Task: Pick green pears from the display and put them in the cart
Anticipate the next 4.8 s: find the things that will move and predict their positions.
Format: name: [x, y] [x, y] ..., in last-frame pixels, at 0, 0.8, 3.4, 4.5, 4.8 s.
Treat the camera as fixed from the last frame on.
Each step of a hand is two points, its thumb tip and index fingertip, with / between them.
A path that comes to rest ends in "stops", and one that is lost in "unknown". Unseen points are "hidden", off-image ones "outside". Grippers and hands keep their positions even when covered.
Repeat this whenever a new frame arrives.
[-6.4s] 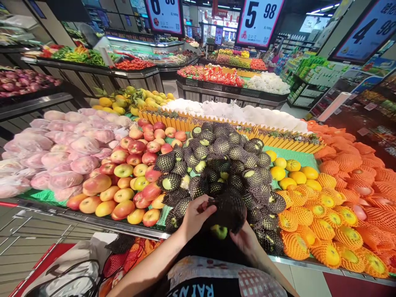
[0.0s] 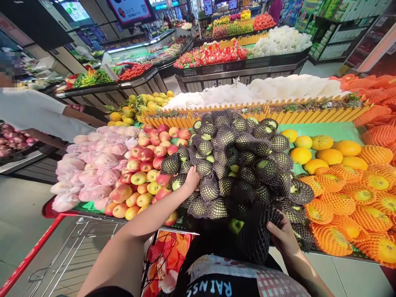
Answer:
black foam net sleeve: [259, 233] [250, 227] [240, 245] [219, 216] [233, 223]
green fruit: hidden [196, 182] hidden [226, 217] [233, 223]
right hand: [265, 224]/[264, 215] [255, 223]/[253, 208] [227, 229]/[228, 224] [230, 230]/[233, 203] [230, 256]/[236, 206]

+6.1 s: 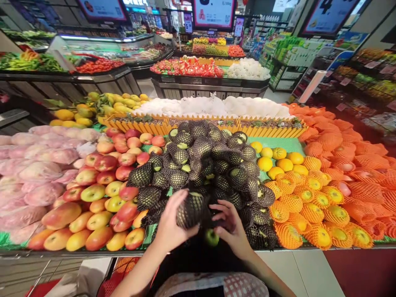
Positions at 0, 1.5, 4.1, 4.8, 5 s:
black foam net sleeve: [191, 211] [172, 172] [164, 175] stops
green fruit: [192, 206] [172, 172] [164, 175] stops
black foam net sleeve: hidden hidden outside [219, 245] [211, 263]
left hand: [194, 219]/[186, 192] [178, 179]/[170, 162] outside/[99, 292] [213, 261]/[214, 241] [204, 253]/[205, 232]
right hand: [216, 231]/[218, 204] [225, 213]/[224, 208] [207, 245]/[204, 241] [231, 263]/[232, 246] [229, 285]/[212, 253]

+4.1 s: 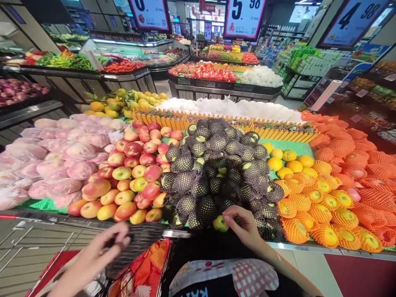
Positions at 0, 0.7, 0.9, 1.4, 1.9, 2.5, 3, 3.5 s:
black foam net sleeve: [135, 245] [235, 221] [229, 233] [227, 247] [254, 237] [231, 193] [236, 199] [236, 199]
left hand: [137, 246]/[138, 243] [229, 233]/[229, 219] [221, 227]/[221, 212] [219, 253]/[222, 238] [222, 187]/[222, 187] unknown
right hand: [225, 219]/[223, 216] [248, 232]/[247, 222] [249, 242]/[232, 223] [238, 255]/[232, 239] [250, 211]/[249, 222] [228, 204]/[231, 185] [233, 208]/[239, 196] [234, 206]/[239, 193]

